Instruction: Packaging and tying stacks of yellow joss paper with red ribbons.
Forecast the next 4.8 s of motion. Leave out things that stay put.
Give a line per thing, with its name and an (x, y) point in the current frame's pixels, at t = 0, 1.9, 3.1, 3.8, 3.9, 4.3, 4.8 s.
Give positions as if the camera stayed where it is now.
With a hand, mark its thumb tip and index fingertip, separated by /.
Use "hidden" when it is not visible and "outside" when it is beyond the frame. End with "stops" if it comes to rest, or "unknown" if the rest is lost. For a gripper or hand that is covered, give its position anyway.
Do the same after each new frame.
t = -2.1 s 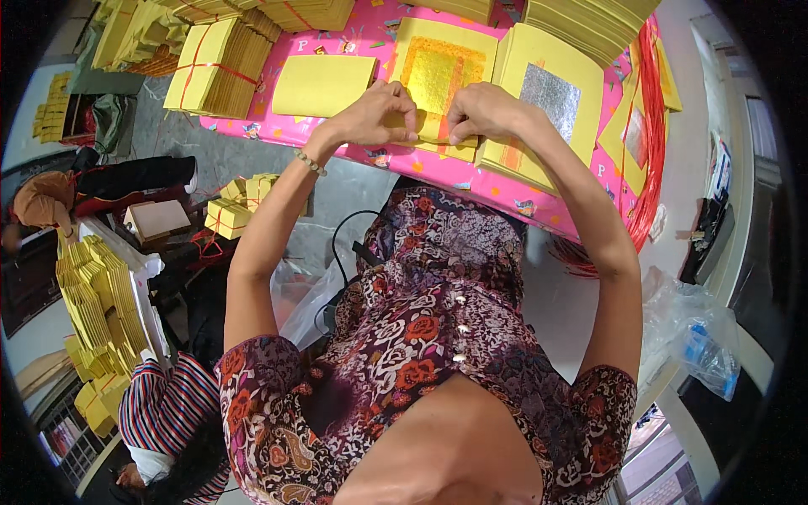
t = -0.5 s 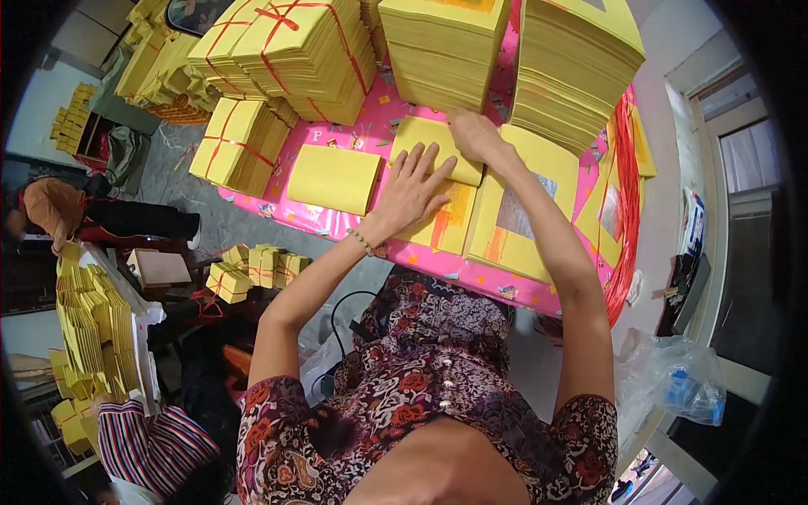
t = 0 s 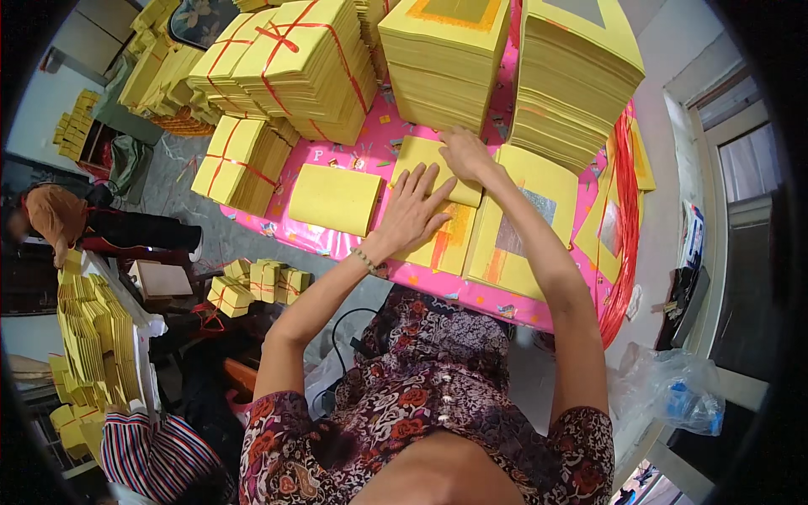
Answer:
bunch of yellow gold-foil joss paper: (437, 169) (438, 170) (438, 169) (438, 170) (437, 169) (439, 160) (403, 166)
left hand: (447, 214)/(452, 178) (450, 232)/(449, 189) (444, 237)/(433, 190) (441, 227)/(436, 187) (438, 222)/(432, 186) (424, 176)/(384, 156) (377, 175)/(357, 153)
right hand: (442, 149)/(443, 137) (458, 188)/(456, 179) (442, 199)/(459, 188) (453, 201)/(461, 182) (448, 196)/(456, 177) (453, 187)/(456, 181) (445, 155)/(457, 129)

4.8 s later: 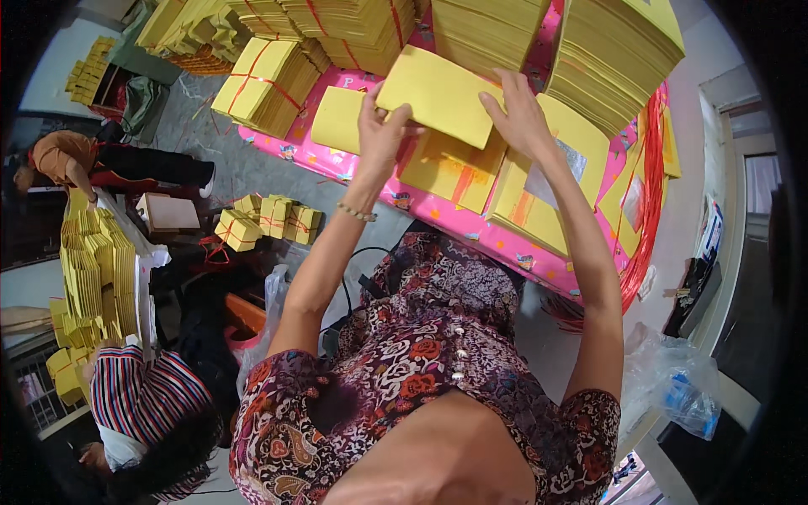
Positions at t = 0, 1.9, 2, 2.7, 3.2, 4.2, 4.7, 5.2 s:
bunch of yellow gold-foil joss paper: (439, 96) (363, 123) stops
bunch of yellow gold-foil joss paper: (452, 158) (452, 158) (452, 158) (468, 140) stops
left hand: (409, 106)/(389, 83) (434, 194)/(435, 171) (436, 199)/(437, 176) (435, 196)/(437, 178) stops
right hand: (481, 96)/(495, 74) (469, 208)/(473, 184) (469, 207)/(474, 186) (471, 204)/(473, 189) (476, 196)/(483, 189) (475, 194)/(481, 191) (474, 194)/(482, 192) (472, 211)/(478, 193)

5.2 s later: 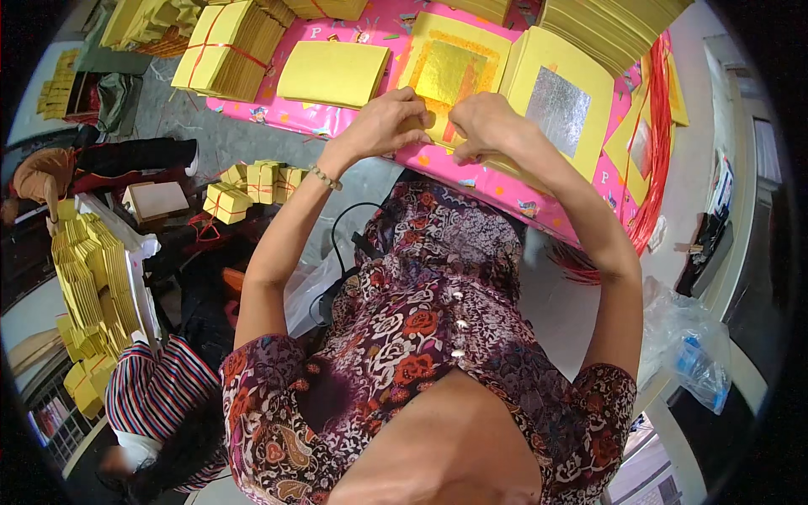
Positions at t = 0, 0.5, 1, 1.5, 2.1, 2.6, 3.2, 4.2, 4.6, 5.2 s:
bunch of yellow gold-foil joss paper: (448, 78) (448, 78) (450, 73) (456, 60) (455, 51) stops
left hand: (424, 138)/(423, 121) (421, 139)/(423, 119) (425, 135)/(424, 121) (435, 109)/(448, 79) (468, 104)/(474, 62) (468, 105)/(472, 63) (467, 115)/(465, 73) (468, 124)/(469, 76) (468, 123)/(467, 78) (463, 122)/(453, 70)
right hand: (466, 157)/(472, 136) (469, 146)/(474, 132) (458, 143)/(466, 126) (473, 88)/(478, 80) (484, 40)/(484, 31) (464, 37)/(464, 28) (455, 52)/(454, 30) (464, 39)/(462, 23) (477, 91)/(480, 91) (468, 89)/(480, 83)

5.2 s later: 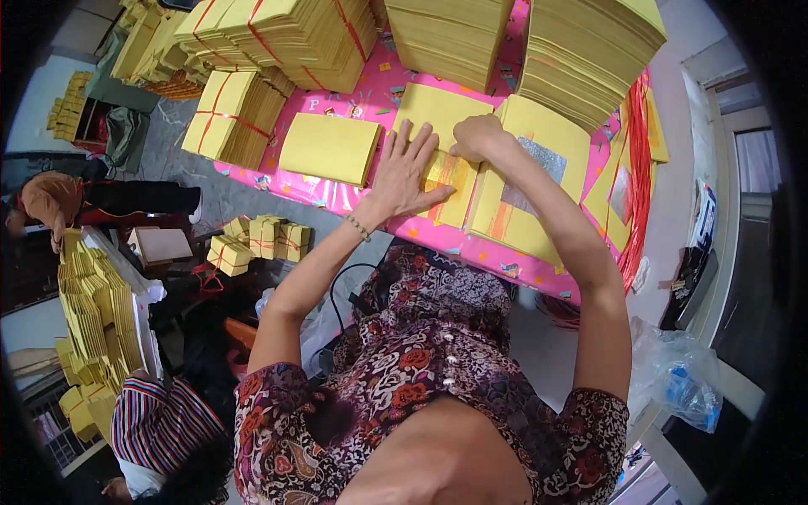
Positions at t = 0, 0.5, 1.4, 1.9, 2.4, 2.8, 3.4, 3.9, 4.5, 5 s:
bunch of yellow gold-foil joss paper: (441, 119) (439, 118) (444, 107) (389, 116) (326, 138) (332, 144) (335, 145) (326, 145) stops
bunch of yellow gold-foil joss paper: (451, 179) (451, 179) (451, 179) (451, 179) (451, 179) (451, 179) (451, 179) (451, 179) (430, 151) (432, 153)
left hand: (450, 188)/(440, 138) (449, 189)/(436, 135) (435, 136)/(393, 97) (366, 114)/(342, 102) (303, 145)/(282, 138) (312, 150)/(290, 147) (313, 152)/(284, 140) (400, 190)/(403, 170) (409, 206)/(414, 179) (407, 201)/(410, 183)
right hand: (454, 154)/(466, 146) (452, 152)/(467, 140) (466, 138)/(468, 124) (427, 117)/(440, 87) (360, 118)/(363, 104) (362, 123)/(364, 110) (381, 120)/(388, 107) (452, 218)/(454, 189) (461, 199)/(460, 190) (450, 205)/(453, 196)

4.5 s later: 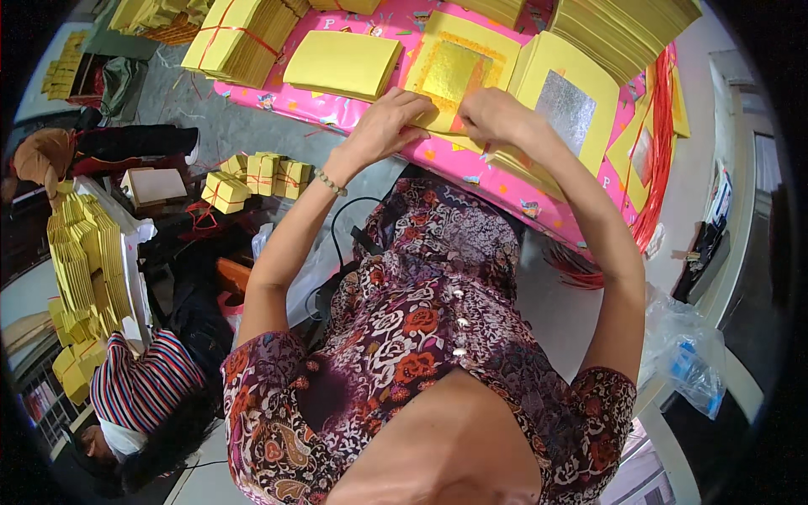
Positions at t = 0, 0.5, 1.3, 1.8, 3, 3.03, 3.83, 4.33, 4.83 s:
bunch of yellow gold-foil joss paper: (454, 74) (458, 76) (450, 76) (454, 77) (463, 73) (463, 73) (474, 29) (476, 24) (472, 34)
left hand: (424, 136)/(431, 107) (422, 130)/(427, 111) (423, 125)/(425, 112) (417, 129)/(426, 114) (422, 124)/(430, 105) (424, 123)/(431, 105) (473, 108)/(479, 63) (475, 103)/(478, 60) unknown
right hand: (480, 135)/(479, 126) (467, 140)/(470, 131) (476, 134)/(477, 121) (476, 138)/(470, 117) (460, 124)/(465, 109) (461, 122)/(466, 109) (491, 40)/(492, 32) (482, 39)/(477, 27) (466, 47)/(470, 28)

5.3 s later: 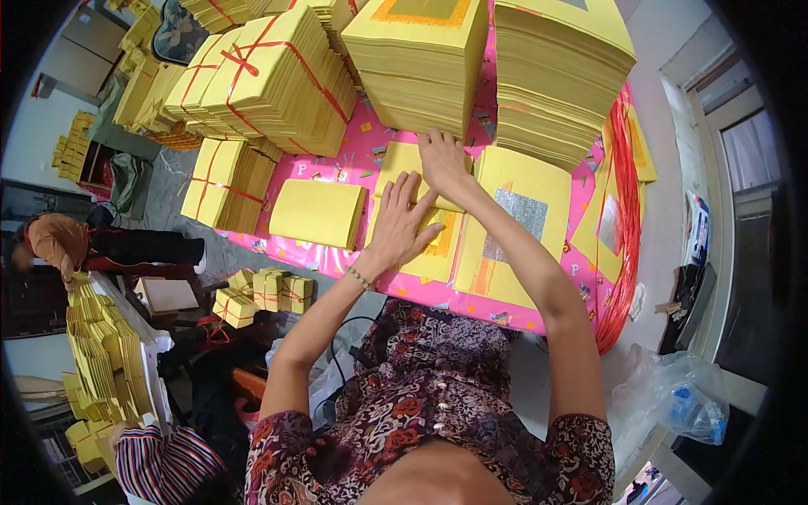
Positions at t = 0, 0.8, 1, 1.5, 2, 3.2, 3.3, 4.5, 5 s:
left hand: (442, 224)/(434, 188) (441, 235)/(434, 194) (442, 237)/(435, 194) (440, 238)/(434, 197) (434, 239)/(423, 190) (430, 241)/(419, 193) unknown
right hand: (428, 162)/(425, 141) (431, 158)/(424, 139) (436, 154)/(431, 137) (452, 207)/(450, 204) (442, 203)/(446, 197) (458, 198)/(458, 194) (458, 201)/(458, 193) (432, 196)/(430, 190) (432, 191)/(434, 181)

